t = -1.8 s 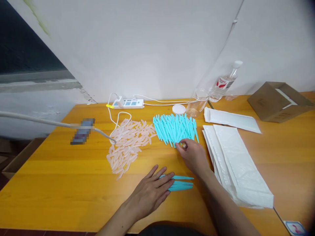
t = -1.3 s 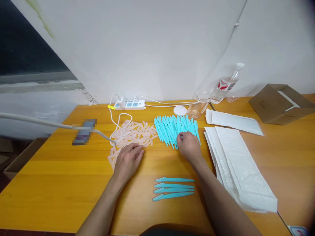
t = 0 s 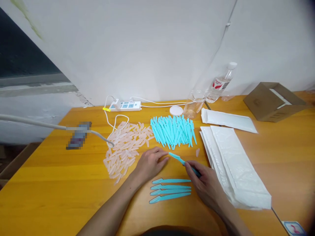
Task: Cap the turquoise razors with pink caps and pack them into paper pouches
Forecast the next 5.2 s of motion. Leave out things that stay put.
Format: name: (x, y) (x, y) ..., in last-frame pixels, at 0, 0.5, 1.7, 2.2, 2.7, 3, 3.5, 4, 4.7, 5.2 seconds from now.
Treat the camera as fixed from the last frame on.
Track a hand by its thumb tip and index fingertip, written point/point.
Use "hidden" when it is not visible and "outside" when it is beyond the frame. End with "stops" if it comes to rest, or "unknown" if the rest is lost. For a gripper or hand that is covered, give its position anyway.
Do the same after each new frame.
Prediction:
turquoise razor: (183, 162) (209, 161) (175, 173) (167, 177) (170, 181) stops
turquoise razor: hidden hidden hidden hidden hidden hidden hidden (168, 132) (172, 162) (170, 170)
translucent pink cap: (198, 153) hidden (164, 170) (160, 177) (156, 181) stops
translucent pink cap: hidden hidden hidden hidden hidden hidden hidden hidden (151, 157) (155, 166)
left hand: (170, 158)/(172, 156) (194, 158)/(195, 161) (160, 165)/(163, 167) (156, 176)/(162, 174) (137, 163)/(143, 159) (136, 160)/(140, 158) (135, 159)/(139, 157) (133, 164)/(135, 164) (147, 157)/(148, 155) (150, 167)/(152, 163)
right hand: (186, 164)/(183, 169) (210, 164)/(206, 166) (176, 171)/(183, 182) (170, 176)/(170, 179) (182, 160)/(179, 158) (175, 144)/(177, 142) (167, 132)/(170, 132) (170, 133)/(169, 134) (177, 165)/(176, 169) (175, 169)/(174, 173)

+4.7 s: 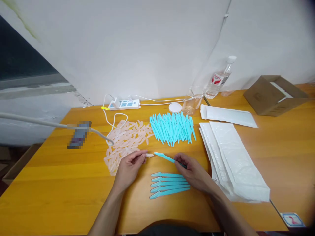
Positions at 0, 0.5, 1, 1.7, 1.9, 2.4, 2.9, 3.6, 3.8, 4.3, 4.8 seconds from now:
turquoise razor: (170, 159) (168, 168) (169, 175) (166, 177) stops
turquoise razor: hidden hidden hidden hidden hidden hidden hidden hidden (168, 134) (166, 160) (167, 159)
translucent pink cap: (149, 155) (153, 165) (157, 173) (153, 178) stops
translucent pink cap: hidden hidden hidden hidden hidden hidden hidden hidden (140, 146) (147, 160) (148, 164)
left hand: (146, 155)/(147, 153) (149, 164)/(151, 161) (153, 175)/(156, 169) (150, 171)/(157, 164) (152, 171)/(161, 165) (160, 182)/(169, 178) (139, 158)/(145, 153) (140, 150)/(142, 151) (140, 146)/(143, 143) (144, 159)/(147, 157) (147, 166)/(152, 164)
right hand: (175, 162)/(175, 166) (173, 166)/(173, 170) (173, 173)/(172, 173) (178, 155)/(177, 155) (176, 144)/(176, 144) (174, 139)/(174, 137) (168, 131)/(169, 131) (168, 132)/(168, 133) (168, 136)/(168, 139) (175, 159)/(176, 164) (174, 159)/(176, 164)

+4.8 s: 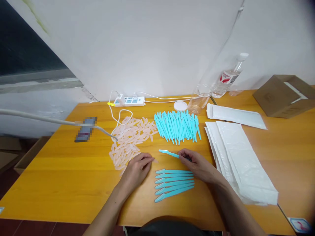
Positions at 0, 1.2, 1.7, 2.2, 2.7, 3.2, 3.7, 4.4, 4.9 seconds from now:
turquoise razor: (174, 155) (174, 173) stops
turquoise razor: hidden hidden hidden hidden (174, 151) (172, 153) (171, 160) (175, 170) (175, 170)
translucent pink cap: (152, 159) hidden (161, 172) stops
translucent pink cap: hidden hidden hidden hidden hidden (154, 150) (163, 159) (162, 169) (162, 169)
left hand: (151, 161)/(156, 160) (167, 174)/(174, 164) (158, 166)/(162, 154) (153, 141)/(154, 142) (154, 149)/(157, 148) (151, 153)/(154, 154) unknown
right hand: (179, 156)/(180, 161) (180, 153)/(179, 156) (181, 130)/(183, 132) (184, 129)/(183, 132) (177, 151)/(179, 157) (175, 154)/(177, 160) (174, 160)/(173, 165) (176, 130)/(180, 129) (183, 130)/(183, 132)

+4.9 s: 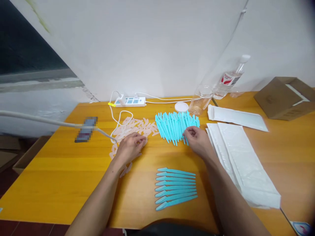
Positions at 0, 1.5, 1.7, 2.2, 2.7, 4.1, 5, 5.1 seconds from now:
turquoise razor: (186, 138) (171, 160) (172, 160) (173, 163) (162, 168) (162, 168) (162, 168) hidden
translucent pink cap: (145, 140) (157, 157) (154, 159) (163, 162) (162, 169) (162, 169) (162, 169) hidden
white paper pouch: (248, 163) (248, 163) (248, 163) (248, 163) (248, 163) hidden (173, 153) (178, 155)
left hand: (144, 140)/(147, 140) (155, 156)/(156, 158) (153, 157)/(154, 158) (160, 160)/(162, 161) (164, 165)/(168, 164) (209, 194)/(194, 151) (154, 152)/(153, 157) (159, 155)/(159, 159)
right hand: (185, 132)/(184, 134) (176, 158)/(175, 170) (177, 158)/(176, 171) (176, 159)/(178, 166) (229, 157)/(245, 148) unknown

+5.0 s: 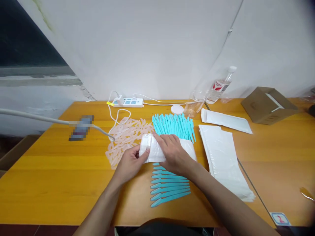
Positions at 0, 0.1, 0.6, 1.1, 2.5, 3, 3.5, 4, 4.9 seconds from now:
turquoise razor: (170, 176) (170, 176) (170, 176) (170, 176) (170, 176) (170, 176) (170, 176) (170, 176) (163, 171)
turquoise razor: (167, 172) (167, 172) (167, 172) (167, 172) (167, 172) (167, 172) (167, 172) (160, 168) hidden
turquoise razor: (161, 168) (161, 168) (161, 168) (161, 168) (161, 168) (148, 164) hidden hidden hidden
white paper pouch: (168, 149) (174, 152) (173, 153) (183, 154) (191, 158) (194, 159) (190, 160) stops
stack of white paper pouches: (224, 162) (224, 162) (224, 157) (242, 162) stops
left hand: (150, 149)/(149, 154) (155, 152)/(155, 157) (153, 152)/(153, 157) (163, 154)/(162, 161) (161, 159)/(163, 158) (141, 168)/(141, 170) (159, 164)/(163, 161) (146, 171)/(147, 174) (155, 176)/(156, 177)
right hand: (161, 156)/(153, 133) (163, 161)/(158, 136) (210, 157)/(211, 146) unknown

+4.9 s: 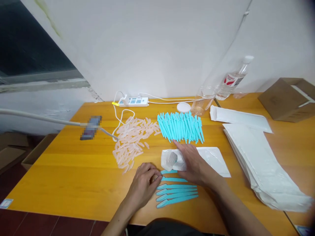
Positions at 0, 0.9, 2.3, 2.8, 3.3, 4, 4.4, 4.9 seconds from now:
turquoise razor: (177, 187) (177, 187) (177, 187) (177, 187) (167, 181) (159, 185) (151, 189) hidden
turquoise razor: (176, 180) (176, 180) (171, 181) (161, 161) hidden hidden hidden hidden
translucent pink cap: (164, 172) (154, 176) hidden hidden hidden hidden hidden hidden
left hand: (161, 176)/(162, 178) (153, 176)/(153, 180) (158, 182)/(160, 180) (149, 167)/(150, 166) (154, 184)/(155, 186) (152, 191)/(153, 178) (138, 198)/(142, 195) (166, 168)/(172, 164)

